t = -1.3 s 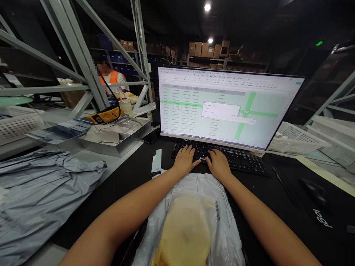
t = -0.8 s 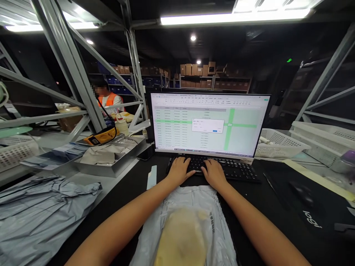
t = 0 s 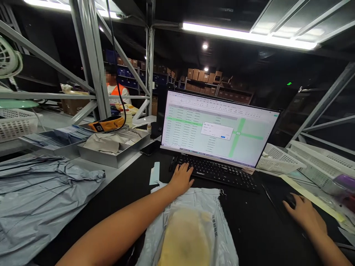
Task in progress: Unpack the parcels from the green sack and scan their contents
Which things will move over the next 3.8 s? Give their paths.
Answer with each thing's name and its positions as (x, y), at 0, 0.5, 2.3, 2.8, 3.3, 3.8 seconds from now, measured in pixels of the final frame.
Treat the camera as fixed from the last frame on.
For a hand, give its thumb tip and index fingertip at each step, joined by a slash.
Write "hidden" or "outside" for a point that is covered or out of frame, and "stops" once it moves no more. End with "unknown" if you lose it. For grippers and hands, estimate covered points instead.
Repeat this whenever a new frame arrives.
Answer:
right hand: (284, 197)/(289, 193) (288, 202)/(289, 197) (289, 203)/(294, 200) (288, 203)/(294, 199) (288, 203)/(295, 200) (288, 203)/(297, 201)

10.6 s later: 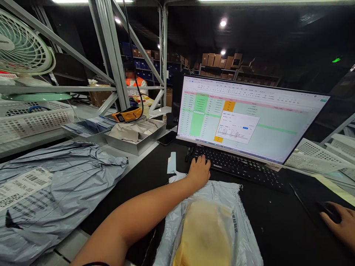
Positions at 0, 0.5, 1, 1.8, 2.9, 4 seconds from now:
black computer mouse: hidden hidden (330, 208) (332, 211) (327, 207) (322, 203)
left hand: (209, 171)/(209, 160) (209, 171)/(209, 160) (209, 171)/(209, 160) (210, 172)/(214, 162) (220, 192)/(210, 182) (191, 239)/(185, 206)

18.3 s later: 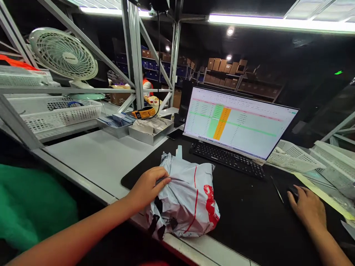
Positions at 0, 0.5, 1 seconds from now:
gray parcel with label and red print: (185, 197) (182, 201) (178, 196)
black computer mouse: (295, 194) (289, 195) (272, 199)

